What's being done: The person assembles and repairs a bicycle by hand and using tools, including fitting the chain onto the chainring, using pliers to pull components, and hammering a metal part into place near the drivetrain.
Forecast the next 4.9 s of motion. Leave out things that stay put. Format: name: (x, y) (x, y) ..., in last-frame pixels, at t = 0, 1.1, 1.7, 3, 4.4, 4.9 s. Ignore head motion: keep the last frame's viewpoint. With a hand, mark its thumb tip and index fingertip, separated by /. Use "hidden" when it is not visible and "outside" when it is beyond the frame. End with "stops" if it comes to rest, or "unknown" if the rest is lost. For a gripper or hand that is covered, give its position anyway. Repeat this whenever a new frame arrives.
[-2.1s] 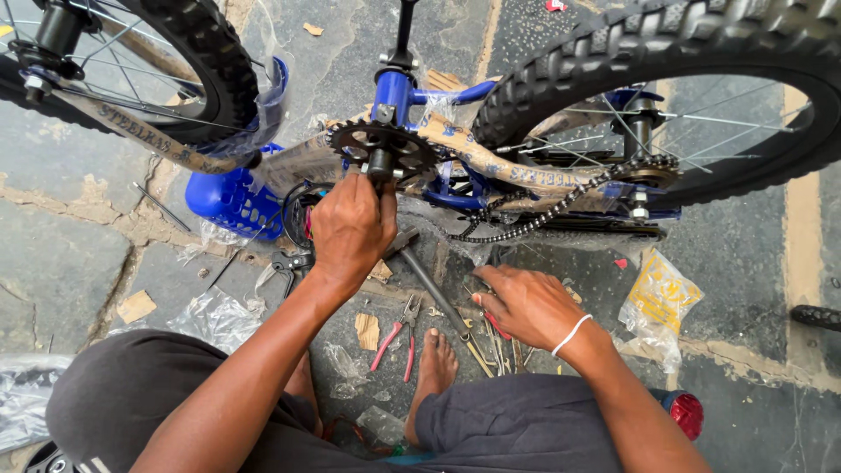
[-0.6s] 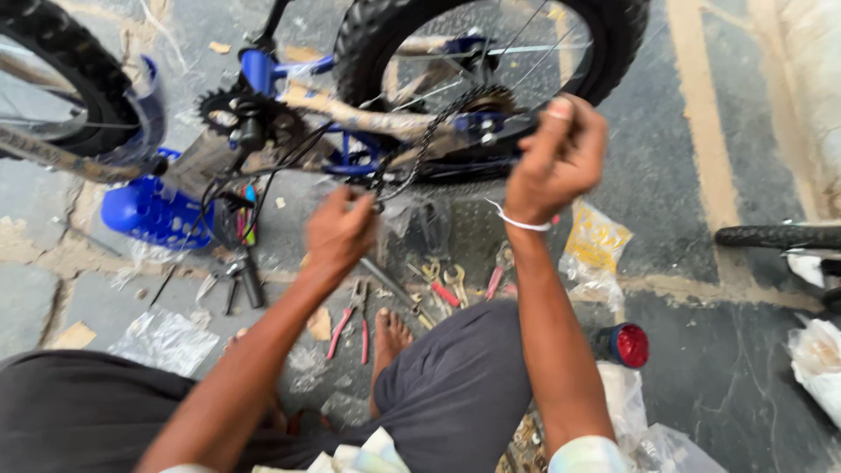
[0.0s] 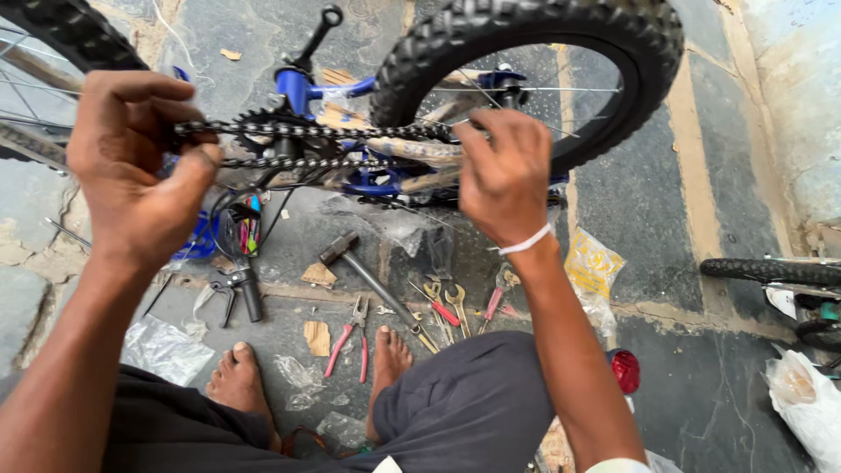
black bicycle chain: (322, 133) (402, 136) (382, 126) (365, 131) (357, 144) (359, 124)
left hand: (199, 134)/(175, 89) (216, 154)/(217, 141) (199, 146)/(203, 136) (208, 150)/(206, 149) (205, 163)/(197, 126) (204, 108)/(189, 104)
right hand: (472, 154)/(463, 127) (567, 122)/(555, 98) (563, 127)/(577, 119) (524, 155)/(530, 156) (530, 168)/(525, 140) (527, 163)/(523, 137)

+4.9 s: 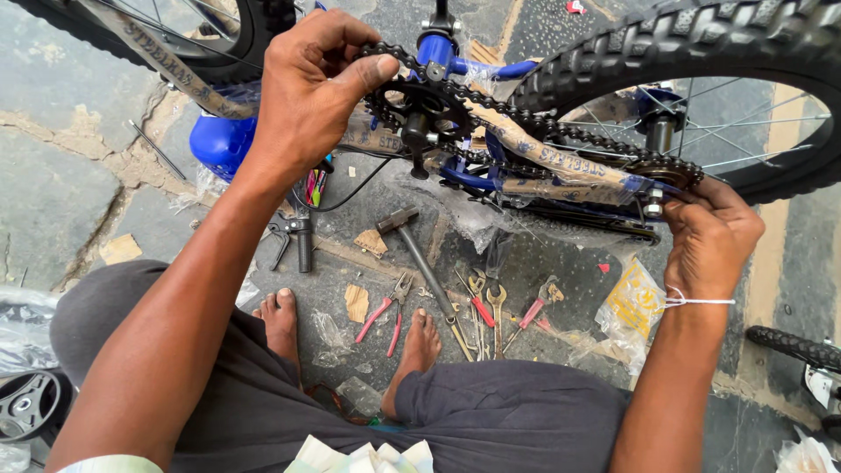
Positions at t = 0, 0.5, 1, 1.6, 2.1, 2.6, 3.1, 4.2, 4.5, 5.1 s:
black bicycle chain: (526, 118) (523, 115) (529, 120) (531, 118) (523, 112) (540, 117) (537, 111) (565, 112) (581, 119) (527, 160)
black chainring with crank arm: (420, 112) (420, 112) (419, 112) (414, 105) (410, 105) (426, 102) (419, 102) (447, 97) (481, 111) (418, 98)
left hand: (392, 63)/(374, 53) (375, 73)/(369, 59) (370, 96)/(373, 74) (378, 116)/(364, 116) (353, 113)/(354, 110) (461, 162)/(475, 159) (445, 134)/(427, 162) (473, 127)/(515, 107) (437, 102)/(438, 95) (386, 125)/(376, 106)
right hand: (678, 206)/(683, 176) (671, 195)/(682, 177) (676, 197)/(686, 180) (668, 190)/(681, 169) (658, 208)/(663, 183) (659, 202)/(671, 175) (652, 202)/(662, 179) (670, 203)/(677, 179) (665, 198)/(671, 177) (656, 194)/(663, 175)

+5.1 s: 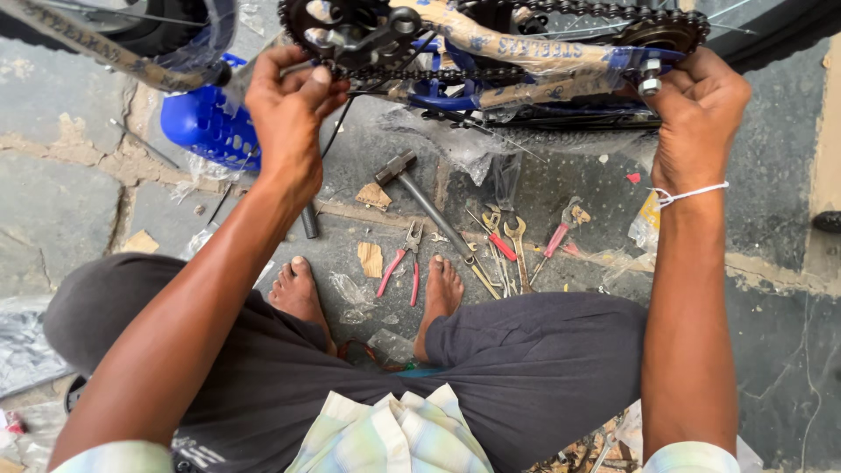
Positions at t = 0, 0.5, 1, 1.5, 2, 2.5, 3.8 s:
black bicycle chain: (486, 72) (479, 75) (481, 71) (496, 70) (503, 75) (503, 79) (519, 96)
black chainring with crank arm: (352, 29) (349, 29) (353, 29) (362, 26) (360, 31) (363, 36) (364, 46)
left hand: (324, 69)/(308, 49) (345, 69)/(321, 43) (360, 85)/(299, 12) (358, 80)/(311, 61) (356, 76)/(351, 71) (359, 68)/(360, 74) (390, 101)/(332, 24)
right hand: (647, 79)/(652, 53) (646, 80)/(651, 51) (650, 82)/(652, 56) (652, 82)/(651, 61) (422, 101)/(430, 62) (432, 95)/(427, 81) (416, 99)/(433, 84)

